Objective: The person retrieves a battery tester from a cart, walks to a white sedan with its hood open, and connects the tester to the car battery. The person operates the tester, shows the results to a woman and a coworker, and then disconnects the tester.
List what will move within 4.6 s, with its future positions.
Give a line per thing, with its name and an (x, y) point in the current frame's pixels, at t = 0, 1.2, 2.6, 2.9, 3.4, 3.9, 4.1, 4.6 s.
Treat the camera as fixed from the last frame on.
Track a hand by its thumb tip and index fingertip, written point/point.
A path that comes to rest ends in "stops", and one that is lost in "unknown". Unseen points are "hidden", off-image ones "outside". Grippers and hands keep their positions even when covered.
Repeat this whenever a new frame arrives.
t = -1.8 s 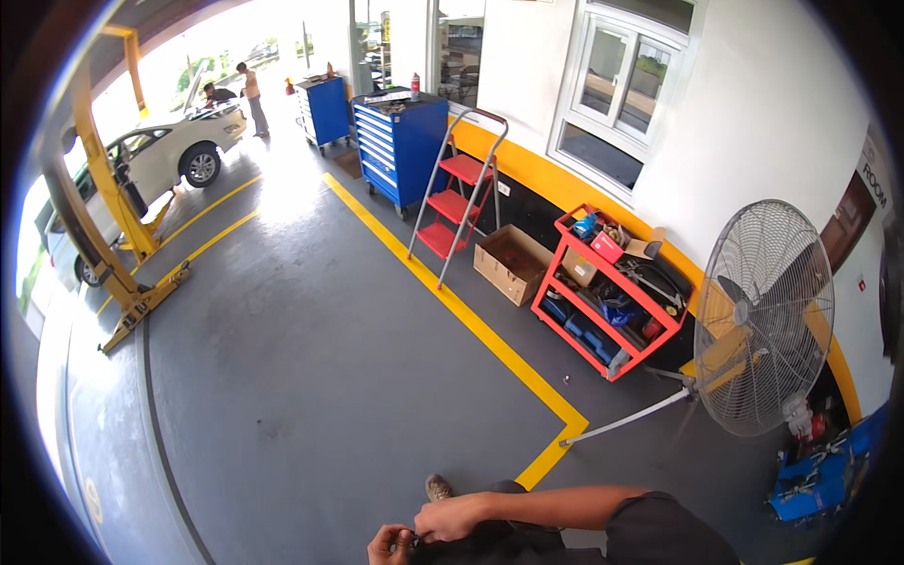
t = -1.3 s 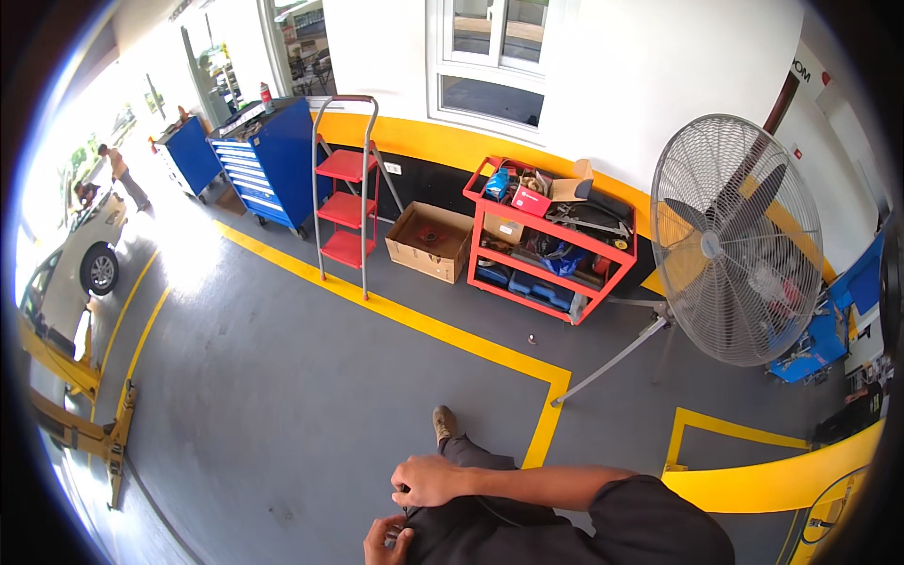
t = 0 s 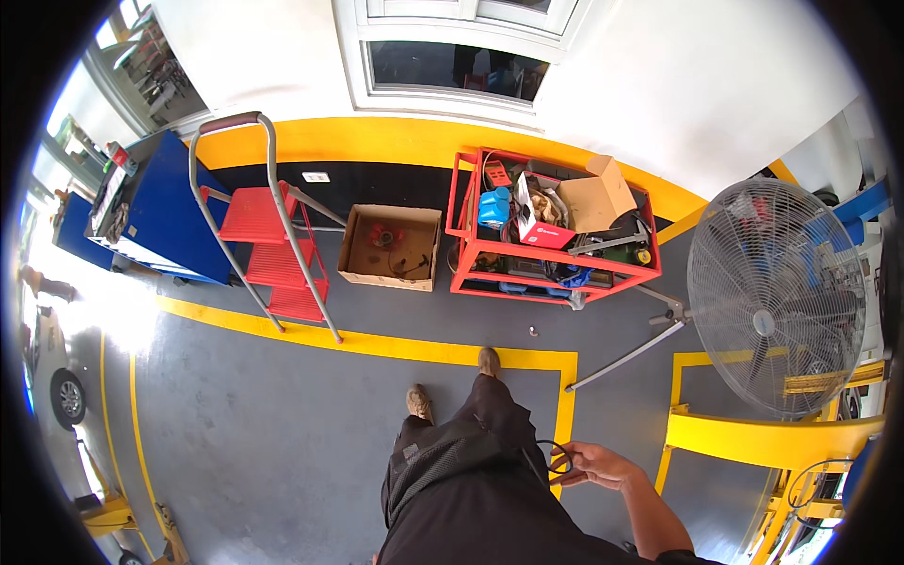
red and black battery tester with clamp leads: (496, 174) (496, 169) (560, 44) (371, 100) outside hidden hidden hidden
left hand: (403, 519)/(404, 524) (510, 194)/(480, 175) (537, 39)/(557, 81) (430, 138)/(391, 130) outside/(162, 557) unknown
right hand: (575, 454)/(557, 461) (572, 243)/(575, 244) (570, 234)/(570, 237) (544, 218)/(533, 213) (325, 334)/(327, 329) (190, 374)/(193, 363) (133, 396)/(138, 387) (69, 399)/(72, 395)

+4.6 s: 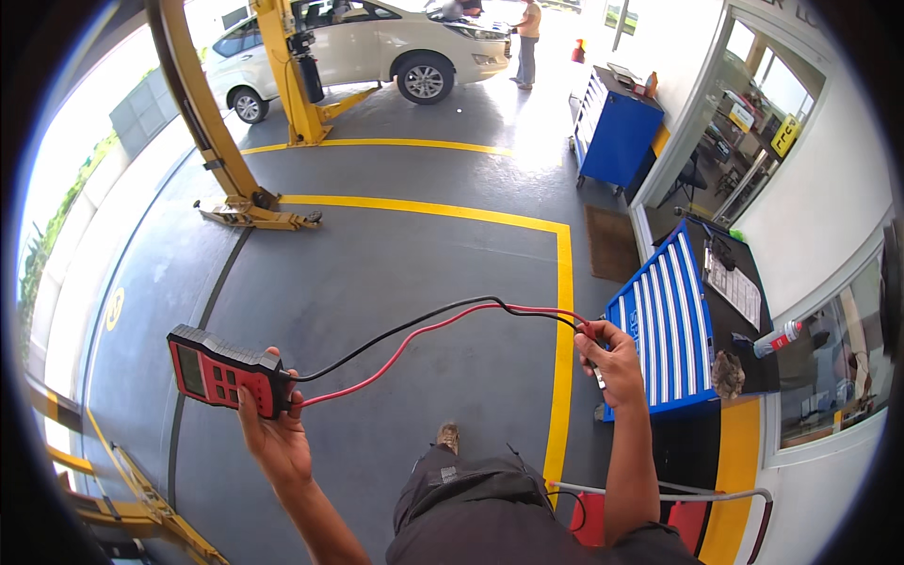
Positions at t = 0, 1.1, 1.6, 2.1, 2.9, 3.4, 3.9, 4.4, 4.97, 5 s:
red and black battery tester with clamp leads: (227, 373) (432, 52) (453, 24) (498, 31) (469, 14) (464, 7) (458, 1) outside outside outside
left hand: (238, 390)/(244, 355) (444, 58)/(438, 53) (463, 26)/(462, 25) (497, 30)/(507, 31) (476, 15)/(474, 13) (468, 8)/(465, 7) (460, 1)/(454, 0) outside outside outside
right hand: (576, 335)/(578, 335) (528, 87)/(524, 92) (536, 54)/(529, 56) (508, 33)/(505, 38) (500, 22)/(501, 24) (511, 29)/(514, 30) (512, 17)/(518, 16) (517, 11)/(517, 10) (521, 16)/(524, 15) (521, 16)/(525, 14)

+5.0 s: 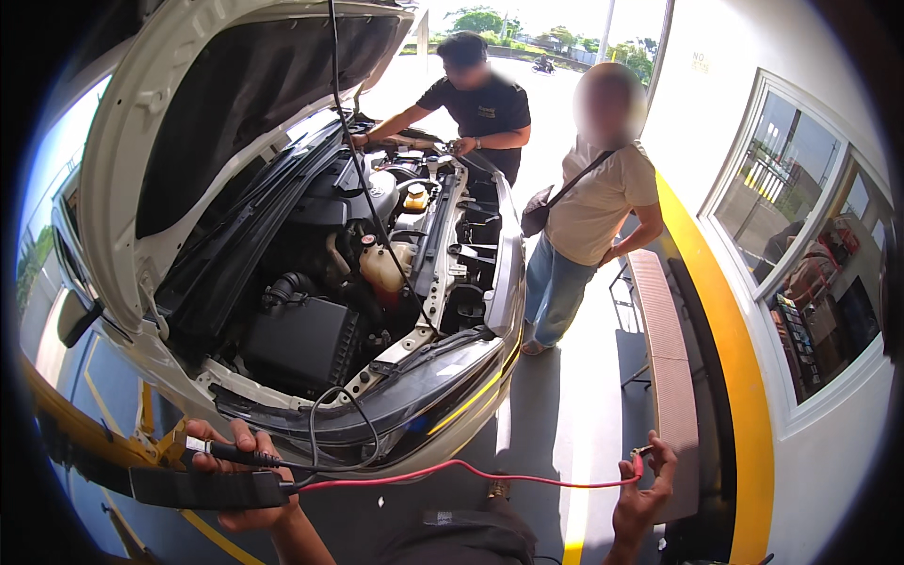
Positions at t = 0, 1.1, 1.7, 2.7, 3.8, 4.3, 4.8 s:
red and black battery tester with clamp leads: (209, 489) (367, 403) (699, 299) (707, 200) hidden hidden (515, 101)
left hand: (226, 525)/(198, 451) (399, 439)/(351, 368) (699, 316)/(698, 289) (721, 203)/(719, 199) (613, 134)/(613, 126) (562, 114)/(557, 108) (508, 102)/(500, 100)
right hand: (628, 461)/(654, 441) (641, 338)/(652, 321) (745, 334)/(734, 332) (726, 212)/(729, 214) (607, 116)/(604, 113) (554, 99)/(553, 98) (505, 80)/(503, 80)

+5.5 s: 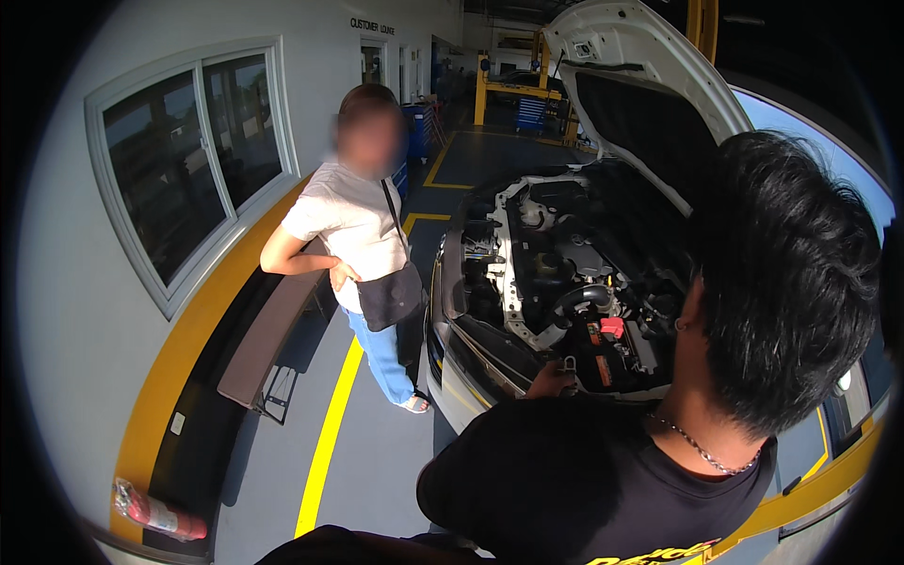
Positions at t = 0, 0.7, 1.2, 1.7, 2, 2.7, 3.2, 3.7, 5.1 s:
red and black battery tester with clamp leads: hidden hidden outside outside outside (557, 420) (603, 371) (613, 364) (599, 362)
red battery terminal cover: (612, 326) (612, 326) (612, 326) (612, 326) (612, 326) (612, 326) (593, 327) stops
left hand: (564, 386)/(561, 373) (518, 448)/(519, 434) (453, 477)/(466, 471) (432, 427)/(446, 425) (471, 494)/(488, 470) (577, 426)/(562, 392) (631, 374)/(605, 357) (639, 366)/(614, 354) (630, 360)/(612, 349)
right hand: outside outside/(653, 564) (643, 449)/(645, 432) (697, 380)/(693, 372) (689, 386)/(690, 379) (611, 326)/(613, 317) (589, 332)/(584, 323) (588, 333)/(585, 325) (592, 325)/(588, 320)

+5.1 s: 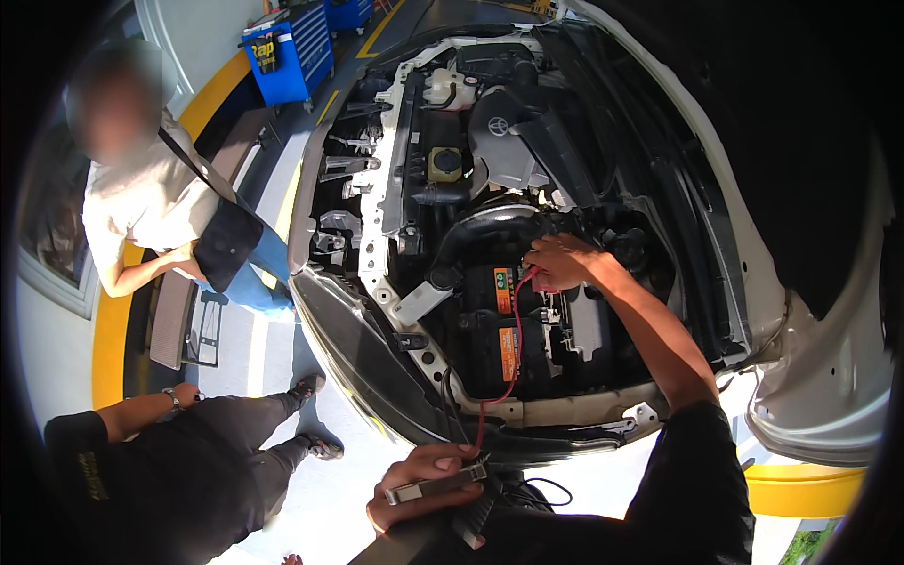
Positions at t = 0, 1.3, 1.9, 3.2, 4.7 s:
red and black battery tester with clamp leads: (431, 531) (415, 488) (382, 438) (368, 375) (386, 340)
left hand: (507, 528)/(480, 494) (498, 506)/(461, 437) (432, 458)/(408, 380) (404, 398)/(395, 331) (401, 347)/(405, 333)
right hand: (536, 282)/(532, 267) (527, 261)/(538, 255) (525, 267)/(534, 255) (423, 317)/(401, 338) (552, 387)/(544, 369)

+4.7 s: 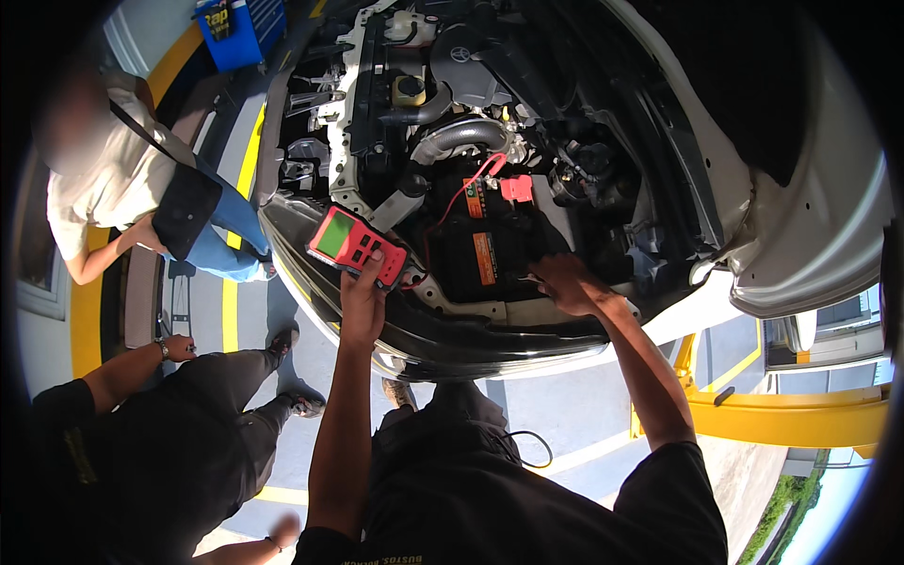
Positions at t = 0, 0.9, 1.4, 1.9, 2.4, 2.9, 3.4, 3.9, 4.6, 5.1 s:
red and black battery tester with clamp leads: (359, 247) (383, 250) (383, 248) (384, 244) (376, 225) stops
left hand: (376, 252)/(379, 239) (401, 261)/(403, 246) (389, 255)/(389, 239) (392, 267)/(377, 232) (375, 246)/(365, 215) (378, 240)/(372, 214) (381, 244)/(374, 215) (378, 242)/(374, 217) (360, 234)/(368, 214) (372, 233)/(375, 215)
right hand: (546, 292)/(533, 273) (540, 281)/(527, 274) (529, 281)/(521, 273) (503, 240)/(506, 231) (395, 221)/(383, 205) (393, 223)/(385, 214) (397, 220)/(388, 213) (398, 217)/(386, 213) (397, 219)/(377, 218) (392, 226)/(383, 223)

